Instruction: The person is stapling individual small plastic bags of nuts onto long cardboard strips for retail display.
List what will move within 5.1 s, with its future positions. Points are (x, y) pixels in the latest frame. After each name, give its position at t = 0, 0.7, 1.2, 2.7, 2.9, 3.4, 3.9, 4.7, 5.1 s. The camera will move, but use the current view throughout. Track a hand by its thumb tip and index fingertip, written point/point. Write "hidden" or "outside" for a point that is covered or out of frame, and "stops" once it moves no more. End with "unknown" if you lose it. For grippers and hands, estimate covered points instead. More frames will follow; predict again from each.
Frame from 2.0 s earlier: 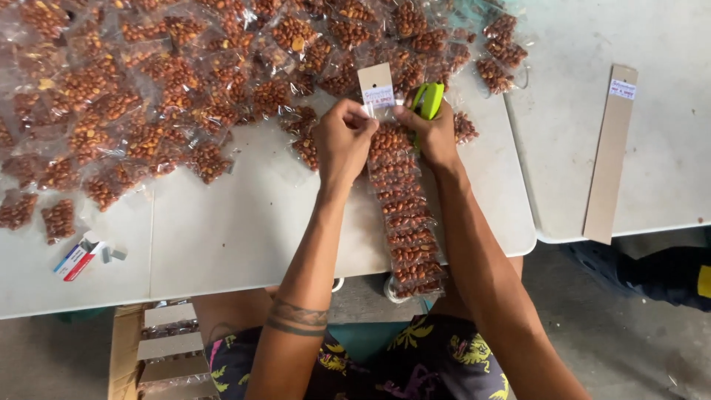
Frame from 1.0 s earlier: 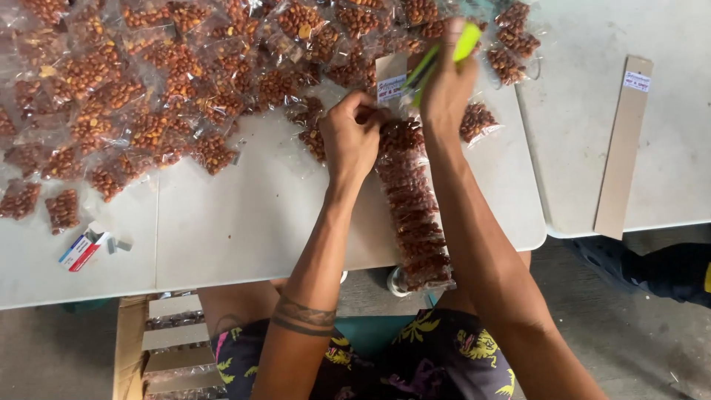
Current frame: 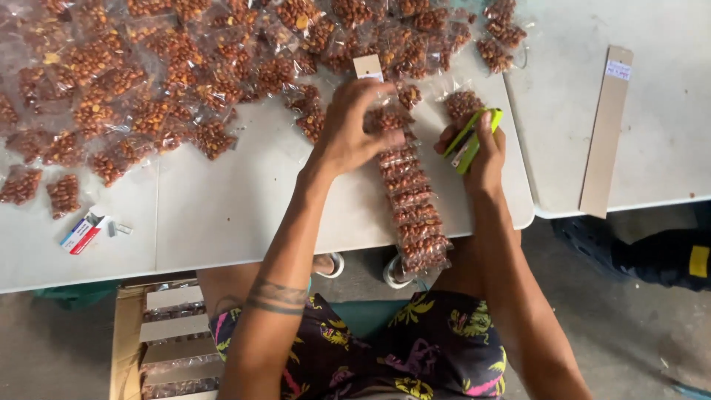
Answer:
lime green stapler: (472, 139) (469, 143) (474, 163) (393, 298) (394, 284) (385, 277) (369, 323) (626, 128) (633, 202)
cardboard strip filled with nut bags: (402, 172) (399, 174) (403, 175) outside outside outside outside stops
left hand: (402, 138)/(395, 86) (392, 162)/(394, 124) (406, 175)/(407, 145) outside outside outside/(168, 399) (139, 341)/(116, 342) (230, 173)/(228, 159) (332, 146)/(295, 102)
right hand: (483, 114)/(460, 126) (476, 123)/(454, 133) (471, 153)/(454, 164) (377, 319)/(380, 320) (381, 299)/(399, 307) (374, 294)/(382, 293) (355, 334)/(354, 320) (581, 136)/(630, 138) (590, 195)/(623, 214)

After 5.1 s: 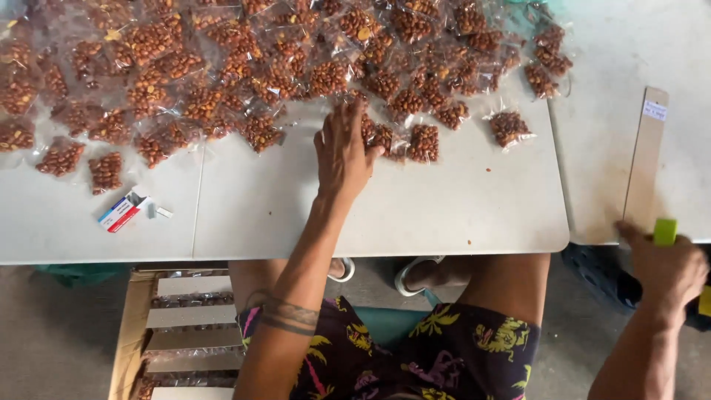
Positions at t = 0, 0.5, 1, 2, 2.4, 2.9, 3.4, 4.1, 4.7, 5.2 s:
lime green stapler: (664, 232) (630, 248) (424, 167) (443, 149) (419, 149) (410, 159) (409, 161) (464, 160) (497, 183) (467, 166)
long labeled cardboard strip: (644, 164) (603, 155) (392, 82) (414, 94) (404, 93) (364, 59) (352, 52) (437, 66) (512, 96) (453, 95)
bundle of labeled cardboard strips: hidden hidden hidden hidden hidden outside outside (233, 207) (231, 198) (231, 198)
small clear bag of nuts: (356, 127) (352, 131) (385, 201) (390, 196) (394, 204) (370, 208) (366, 203) (415, 202) (447, 214) (425, 210)
small clear bag of nuts: (384, 140) (384, 140) (384, 140) (384, 140) (384, 140) (384, 140) (384, 140) (384, 140) (384, 140) (369, 151)
left hand: (380, 148)/(354, 100) (346, 138)/(342, 133) (387, 178)/(372, 169) (381, 178)/(382, 179) (385, 182)/(386, 180) outside outside (172, 272)/(155, 237) (335, 188)/(316, 158) (368, 148)/(370, 145)
right hand: (622, 221)/(652, 244) (602, 233)/(599, 211) (397, 160)/(402, 159) (466, 125)/(436, 132) (424, 119)/(414, 134) (381, 166)/(399, 173) (380, 162)/(405, 173) (436, 151)/(451, 154) (465, 171)/(477, 173) (433, 166)/(447, 170)

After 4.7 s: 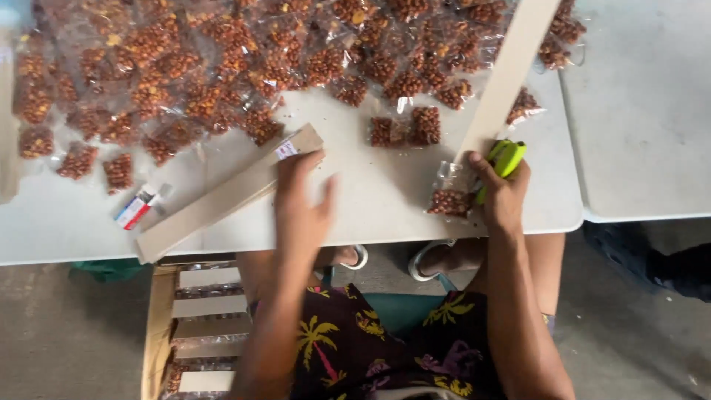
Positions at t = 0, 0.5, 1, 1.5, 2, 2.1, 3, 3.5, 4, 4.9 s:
lime green stapler: (502, 164) (469, 149) (431, 138) (434, 141) (438, 114) (446, 104) (454, 119) (455, 116) (459, 100) (483, 107)
long labeled cardboard strip: (508, 72) (452, 74) (404, 76) (405, 75) (424, 62) (429, 64) (420, 63) (421, 68) (435, 60) (477, 57)
small clear bag of nuts: (450, 200) (428, 196) (399, 199) (403, 200) (409, 192) (412, 193) (416, 193) (415, 192) (422, 189) (422, 195)
small clear bag of nuts: (384, 131) (364, 140) (399, 179) (402, 179) (410, 172) (411, 175) (419, 173) (415, 179) (423, 175) (427, 182)
small clear bag of nuts: (424, 126) (424, 126) (424, 126) (424, 126) (424, 126) (424, 126) (387, 138) (417, 153) (424, 151) (433, 157)
left hand: (333, 179)/(311, 150) (364, 136)/(365, 134) (394, 147)/(378, 140) (401, 155)/(388, 147) (409, 150)/(399, 153) (406, 155)/(402, 157) (366, 116)/(367, 109) (410, 131)/(402, 125) (412, 136)/(412, 132) outside
right hand: (467, 155)/(481, 155) (434, 151)/(449, 154) (400, 144)/(408, 145) (408, 145)/(415, 146) (452, 79)/(435, 113) (446, 80)/(428, 112) (425, 115)/(432, 114) (420, 118)/(434, 114) (476, 66)/(453, 97) (451, 117)/(457, 110)

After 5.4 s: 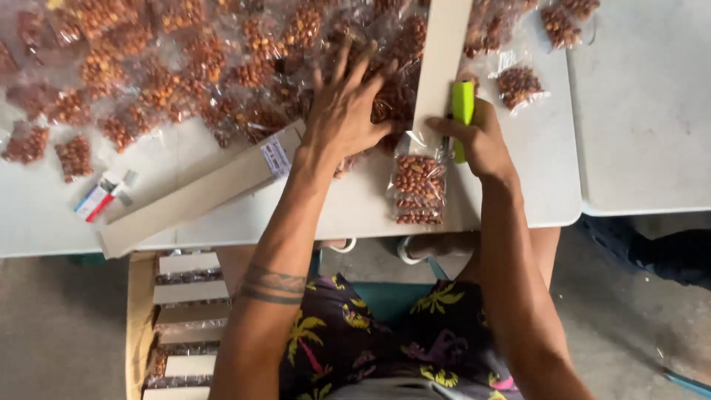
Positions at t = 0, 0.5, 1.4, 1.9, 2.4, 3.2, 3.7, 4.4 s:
lime green stapler: (462, 113) (510, 152) (469, 129) (475, 131) (476, 130) (494, 115) (478, 110) (482, 111)
long labeled cardboard strip: (440, 72) (483, 96) (438, 81) (435, 84) (437, 88) (456, 86) (446, 64) (436, 68)
small clear bag of nuts: (418, 176) (458, 214) (430, 184) hidden hidden hidden hidden hidden
small clear bag of nuts: hidden hidden (389, 196) (435, 172) (433, 172) (441, 177) (429, 170) hidden
left hand: (399, 130)/(392, 56) (386, 181)/(402, 147) (377, 197)/(383, 198) (434, 138)/(423, 130) (427, 147)/(417, 139) (432, 153)/(427, 149) (418, 122)/(402, 118) (419, 122)/(421, 114)
right hand: (430, 124)/(444, 125) (471, 163)/(485, 148) (440, 127)/(450, 129) (452, 126)/(449, 119) (437, 140)/(450, 122) (518, 88)/(482, 106) (457, 94)/(458, 99) (477, 91)/(464, 95)

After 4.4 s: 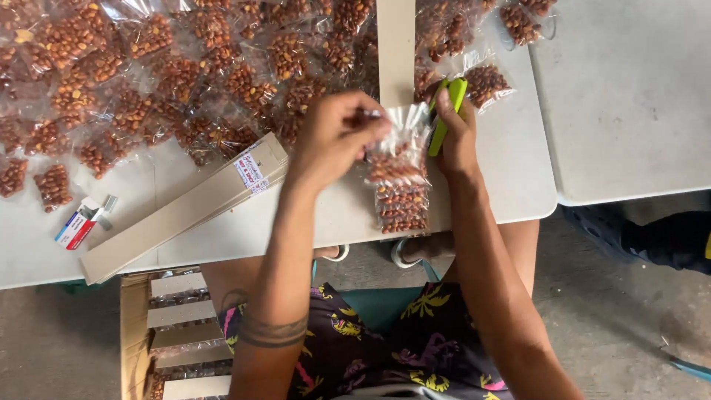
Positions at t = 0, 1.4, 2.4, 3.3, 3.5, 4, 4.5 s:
lime green stapler: (446, 111) (435, 89) (450, 91) (457, 69) (443, 68) (444, 85) (462, 79)
long labeled cardboard strip: (397, 72) (399, 77) (404, 73) (426, 70) (416, 83) (399, 85) (412, 75)
small clear bag of nuts: hidden hidden (403, 128) (414, 141) (412, 149) (404, 139) hidden
left hand: (380, 126)/(382, 118) (357, 95)/(336, 91) (389, 104)/(375, 85) (403, 118)/(405, 107) (395, 121)/(398, 111) (228, 118)/(237, 82) (402, 103)/(395, 96)
right hand: (437, 92)/(427, 97) (405, 84)/(411, 79) (410, 97)/(429, 87) (474, 27)/(441, 58) (453, 25)/(424, 68) (409, 92)/(424, 81) (438, 72)/(440, 80)

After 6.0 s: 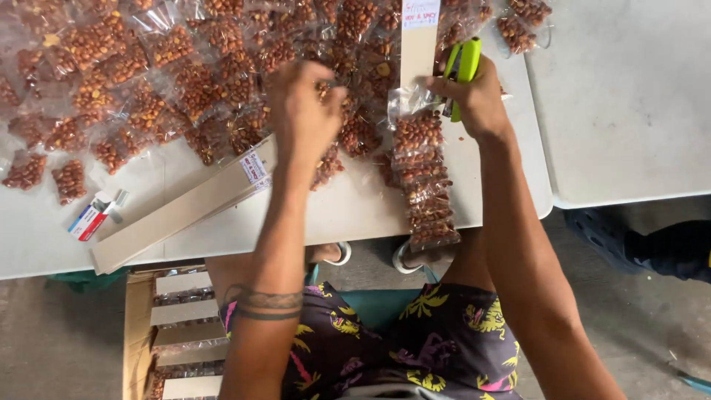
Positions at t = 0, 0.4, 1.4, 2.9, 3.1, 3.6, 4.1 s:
lime green stapler: (462, 72) (459, 81) (456, 62) (464, 71) (488, 56) (439, 55) (456, 52)
long labeled cardboard strip: (417, 89) (417, 90) (413, 100) (427, 100) (437, 86) (412, 82) (426, 89)
small clear bag of nuts: hidden (328, 98) (417, 120) (427, 125) (434, 107) (414, 101) hidden
left hand: (356, 89)/(337, 81) (318, 83)/(313, 77) (399, 96)/(396, 83) (421, 157)/(415, 128) (429, 148)/(419, 117) (323, 152)/(317, 123) (417, 52)/(406, 45)
right hand: (422, 81)/(449, 78) (426, 83)/(442, 79) (412, 70)/(437, 77) (433, 80)/(437, 68) (450, 52)/(462, 43) (412, 65)/(415, 56) (440, 39)/(432, 42)

